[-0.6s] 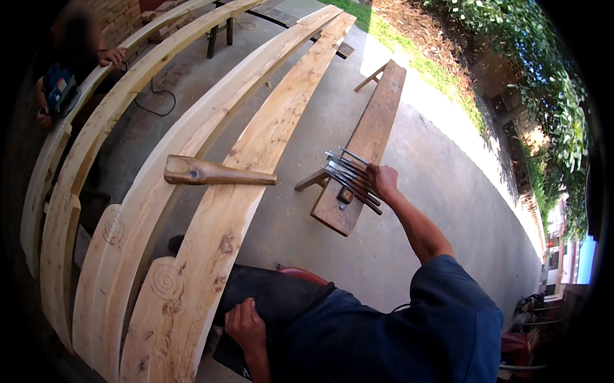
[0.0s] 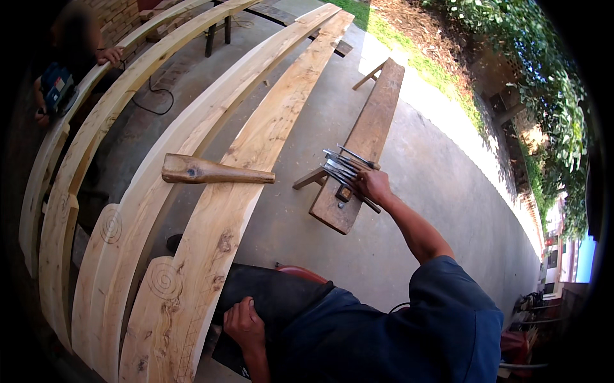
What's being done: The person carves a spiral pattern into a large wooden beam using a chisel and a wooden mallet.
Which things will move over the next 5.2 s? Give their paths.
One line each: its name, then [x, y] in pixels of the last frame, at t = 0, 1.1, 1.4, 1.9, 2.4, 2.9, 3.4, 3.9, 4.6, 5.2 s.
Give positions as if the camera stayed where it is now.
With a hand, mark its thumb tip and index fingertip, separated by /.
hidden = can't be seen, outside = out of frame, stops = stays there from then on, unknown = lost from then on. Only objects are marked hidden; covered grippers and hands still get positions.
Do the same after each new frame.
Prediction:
right hand: [359, 181]/[360, 179] [363, 197]/[366, 196] [362, 198]/[365, 196] [362, 194]/[365, 187] [375, 190]/[378, 184] [379, 200]/[382, 197] [377, 202]/[379, 198] [363, 191]/[364, 187] [362, 185]/[363, 185] [360, 175]/[362, 175]

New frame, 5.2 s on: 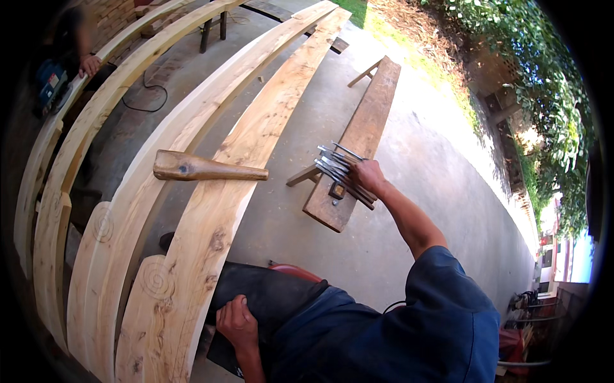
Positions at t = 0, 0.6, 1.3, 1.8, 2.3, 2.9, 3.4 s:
wood-handled carving chisel: [346, 164] [351, 165] [257, 307] [226, 338] [119, 357] [102, 290] [100, 287]
left hand: [242, 299]/[243, 299] [243, 299]/[244, 297] [238, 302]/[227, 289] [209, 317]/[203, 304] [127, 322]/[126, 318] [126, 274]/[131, 276] [126, 273]/[131, 276]
right hand: [354, 173]/[356, 173] [353, 171]/[358, 168] [258, 299]/[266, 298] [220, 333]/[236, 335] [193, 186]/[185, 162] [201, 179]/[190, 148] [200, 179]/[189, 148]

